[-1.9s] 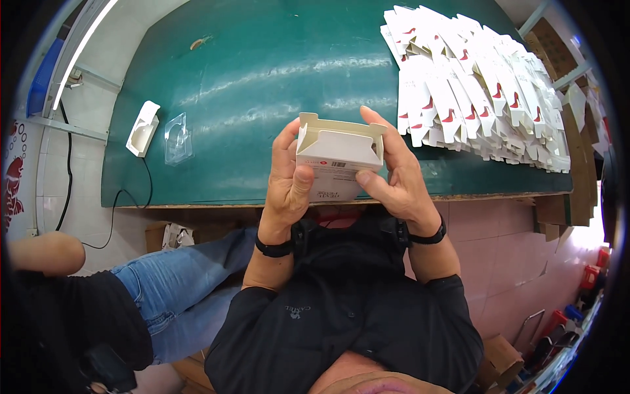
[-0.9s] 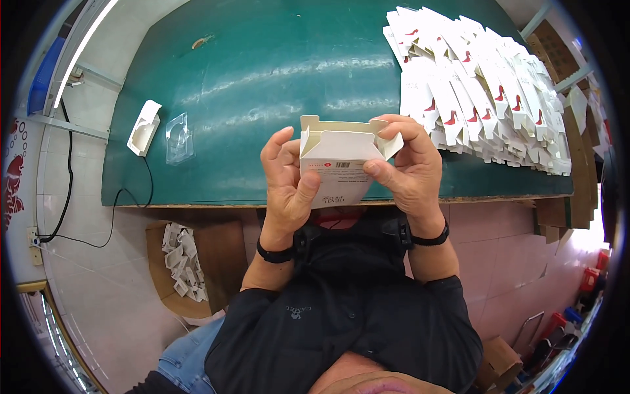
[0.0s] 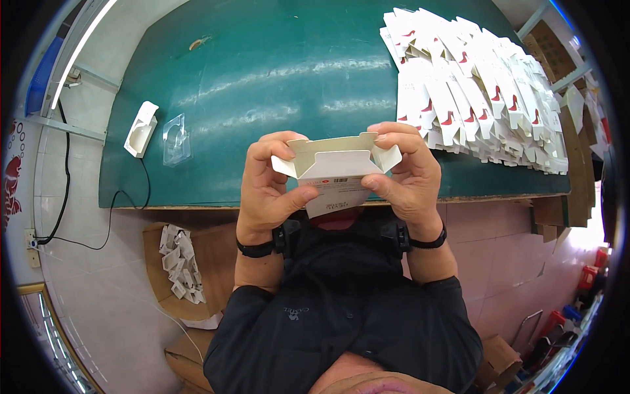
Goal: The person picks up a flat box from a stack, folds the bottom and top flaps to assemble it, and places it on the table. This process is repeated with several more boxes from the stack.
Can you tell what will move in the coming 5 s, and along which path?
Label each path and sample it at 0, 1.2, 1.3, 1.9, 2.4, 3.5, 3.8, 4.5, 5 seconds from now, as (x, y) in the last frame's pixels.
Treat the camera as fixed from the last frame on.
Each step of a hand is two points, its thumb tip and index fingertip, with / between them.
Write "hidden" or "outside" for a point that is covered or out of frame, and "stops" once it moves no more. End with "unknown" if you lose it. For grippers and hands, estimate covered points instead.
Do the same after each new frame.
white printed carton: (337, 177) (333, 188) (334, 188) (333, 187) (331, 178) (339, 178) (334, 181) (299, 161) (309, 192)
left hand: (318, 198)/(288, 153) (312, 203)/(322, 174) (312, 205)/(327, 181) (316, 195)/(318, 173) (326, 194)/(311, 145) (339, 197)/(322, 156) (331, 193)/(310, 144) (258, 167)/(243, 133) (286, 215)/(294, 155)
right hand: (361, 184)/(377, 140) (358, 190)/(375, 142) (357, 195)/(369, 153) (355, 190)/(359, 164) (348, 186)/(350, 154) (352, 187)/(364, 148) (350, 193)/(366, 130) (351, 177)/(353, 143) (349, 173)/(339, 163)

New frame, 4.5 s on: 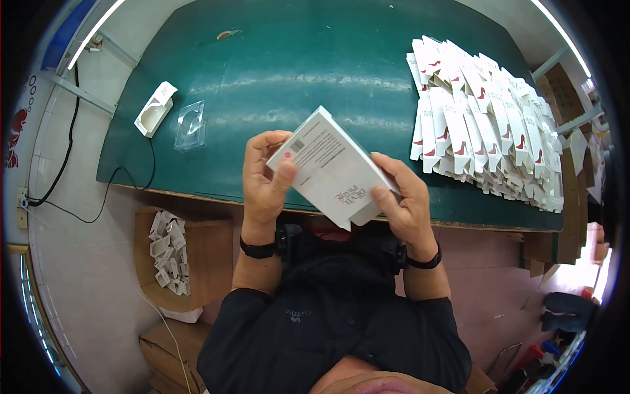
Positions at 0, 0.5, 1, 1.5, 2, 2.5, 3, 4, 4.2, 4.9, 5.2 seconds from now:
white printed carton: (330, 167) (331, 198) (284, 74) (272, 57) stops
white printed carton: hidden hidden hidden hidden hidden hidden (549, 158) (547, 148) (551, 141) (366, 127) (328, 135)
left hand: (286, 166)/(273, 131) (299, 218)/(319, 160) (272, 111)/(248, 69) (281, 75)/(247, 62) (283, 65)/(244, 56) (288, 77)/(262, 60) (312, 162)/(300, 136) (316, 164)/(308, 145) (317, 163)/(309, 143) (353, 171)/(345, 135) (317, 151)/(312, 134)
right hand: (371, 190)/(376, 158) (367, 186)/(357, 175) (371, 186)/(378, 165) (371, 186)/(376, 170) (368, 188)/(373, 172) (378, 190)/(382, 175) (542, 189)/(553, 180) (545, 175)/(551, 165) (557, 181)/(562, 176) (411, 173)/(404, 165) (385, 174)/(380, 149)

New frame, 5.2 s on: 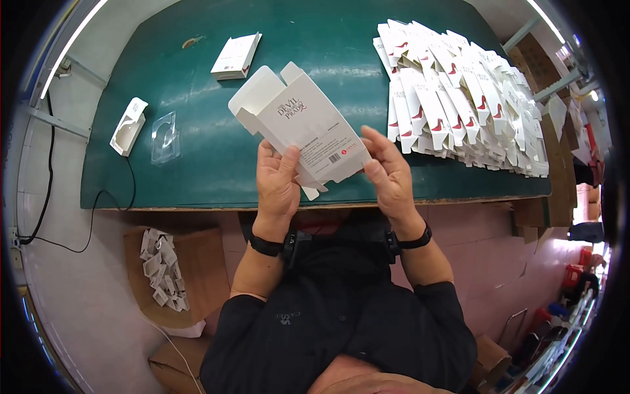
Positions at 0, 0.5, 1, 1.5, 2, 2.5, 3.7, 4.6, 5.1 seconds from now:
white printed carton: (300, 128) (307, 140) (301, 145) (303, 138) (317, 154) (338, 143) (300, 155) (327, 181) (330, 183)
left hand: (291, 146)/(285, 129) (299, 151)/(298, 135) (275, 144)/(303, 133) (273, 144)/(301, 132) (290, 147)/(320, 138) (283, 157)/(287, 143) (317, 182)/(268, 134) (312, 187)/(289, 144) (316, 191)/(299, 152)
right hand: (363, 159)/(355, 134) (342, 172)/(342, 136) (341, 192)/(338, 138) (323, 182)/(336, 128) (337, 166)/(330, 140) (347, 159)/(357, 124) (315, 189)/(332, 142) (339, 172)/(349, 128) (352, 165)/(363, 144)

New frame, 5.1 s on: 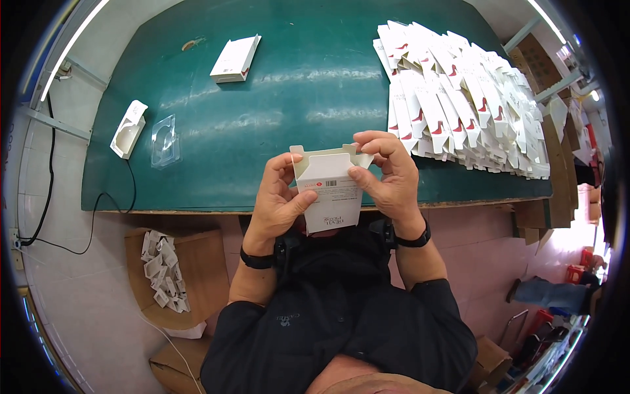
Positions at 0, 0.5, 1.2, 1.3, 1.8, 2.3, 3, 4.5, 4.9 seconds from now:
white printed carton: (329, 188) (326, 190) (331, 196) (331, 199) (330, 205) (327, 203) (329, 197) (325, 201) (325, 201)
left hand: (315, 195)/(298, 156) (315, 195)/(290, 159) (309, 200)/(303, 163) (307, 202)/(304, 170) (303, 198)/(303, 177) (302, 189)/(304, 167) (314, 186)/(315, 169) (322, 196)/(313, 179) (321, 196)/(311, 178)
right hand: (351, 169)/(362, 148) (355, 168)/(362, 150) (345, 173)/(350, 148) (343, 173)/(348, 149) (333, 185)/(337, 170) (331, 182)/(335, 173) (343, 180)/(342, 167) (335, 190)/(340, 175) (336, 192)/(341, 174)

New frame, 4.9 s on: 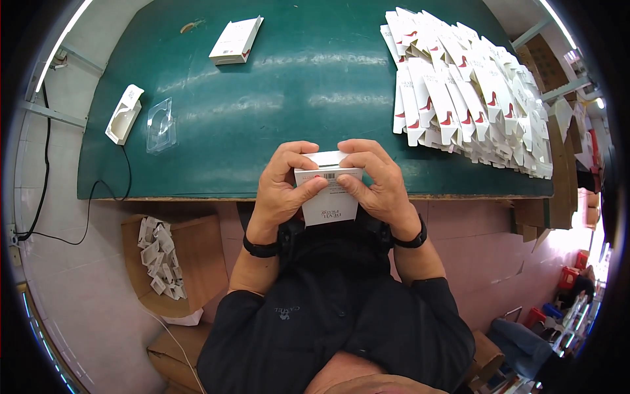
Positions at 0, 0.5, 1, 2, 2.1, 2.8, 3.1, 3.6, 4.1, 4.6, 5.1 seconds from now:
white printed carton: (328, 189) (327, 183) (308, 166) (303, 109) (300, 96) (278, 36) (277, 35) (264, 33) (255, 30) stops
left hand: (324, 184)/(314, 165) (323, 182)/(311, 157) (272, 151)/(270, 137) (278, 145)/(282, 97) (277, 135)/(276, 87) (284, 50)/(252, 37) (288, 56)/(259, 39) (278, 49)/(248, 38) (270, 45)/(239, 38) (272, 43)/(240, 34) (248, 62)/(221, 48)
right hand: (339, 180)/(346, 162) (338, 177)/(348, 143) (332, 192)/(340, 146) (364, 147)/(368, 130) (365, 146)/(369, 129) (353, 158)/(358, 143) (352, 158)/(357, 144) unknown

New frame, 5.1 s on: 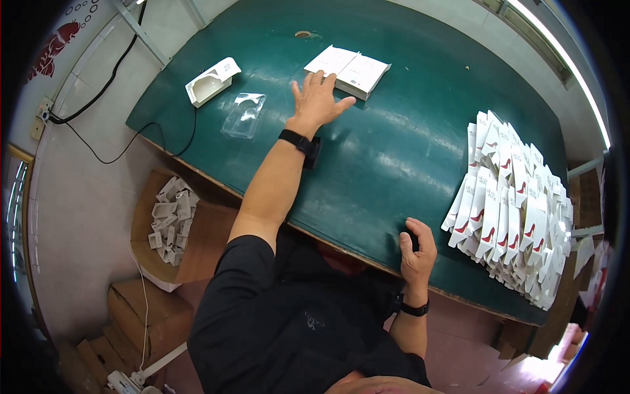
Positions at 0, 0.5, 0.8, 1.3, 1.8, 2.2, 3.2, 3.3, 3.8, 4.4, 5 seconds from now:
white printed carton: hidden hidden hidden hidden hidden (557, 250) (553, 249) (553, 248) (559, 232) (396, 187) (388, 199)
clear plastic blister tray: (243, 115) (241, 108) (227, 106) (222, 99) (224, 108) stops
left hand: (349, 102)/(330, 75) (251, 120)/(254, 100) (235, 115)/(243, 97) (228, 110)/(234, 94) (290, 142)/(292, 113) (338, 214)/(347, 189) (339, 212)/(344, 188) (340, 211)/(344, 188) (342, 209)/(346, 186) (380, 204)/(379, 175) (376, 206)/(378, 184)
right hand: (403, 234)/(409, 224) (403, 231)/(408, 223) (403, 232)/(408, 223) (404, 234)/(409, 226) (397, 233)/(405, 225) (509, 263)/(519, 257) (536, 259)/(544, 252) (538, 261)/(544, 254) (539, 279)/(542, 269) (418, 235)/(414, 218) (390, 240)/(416, 213)

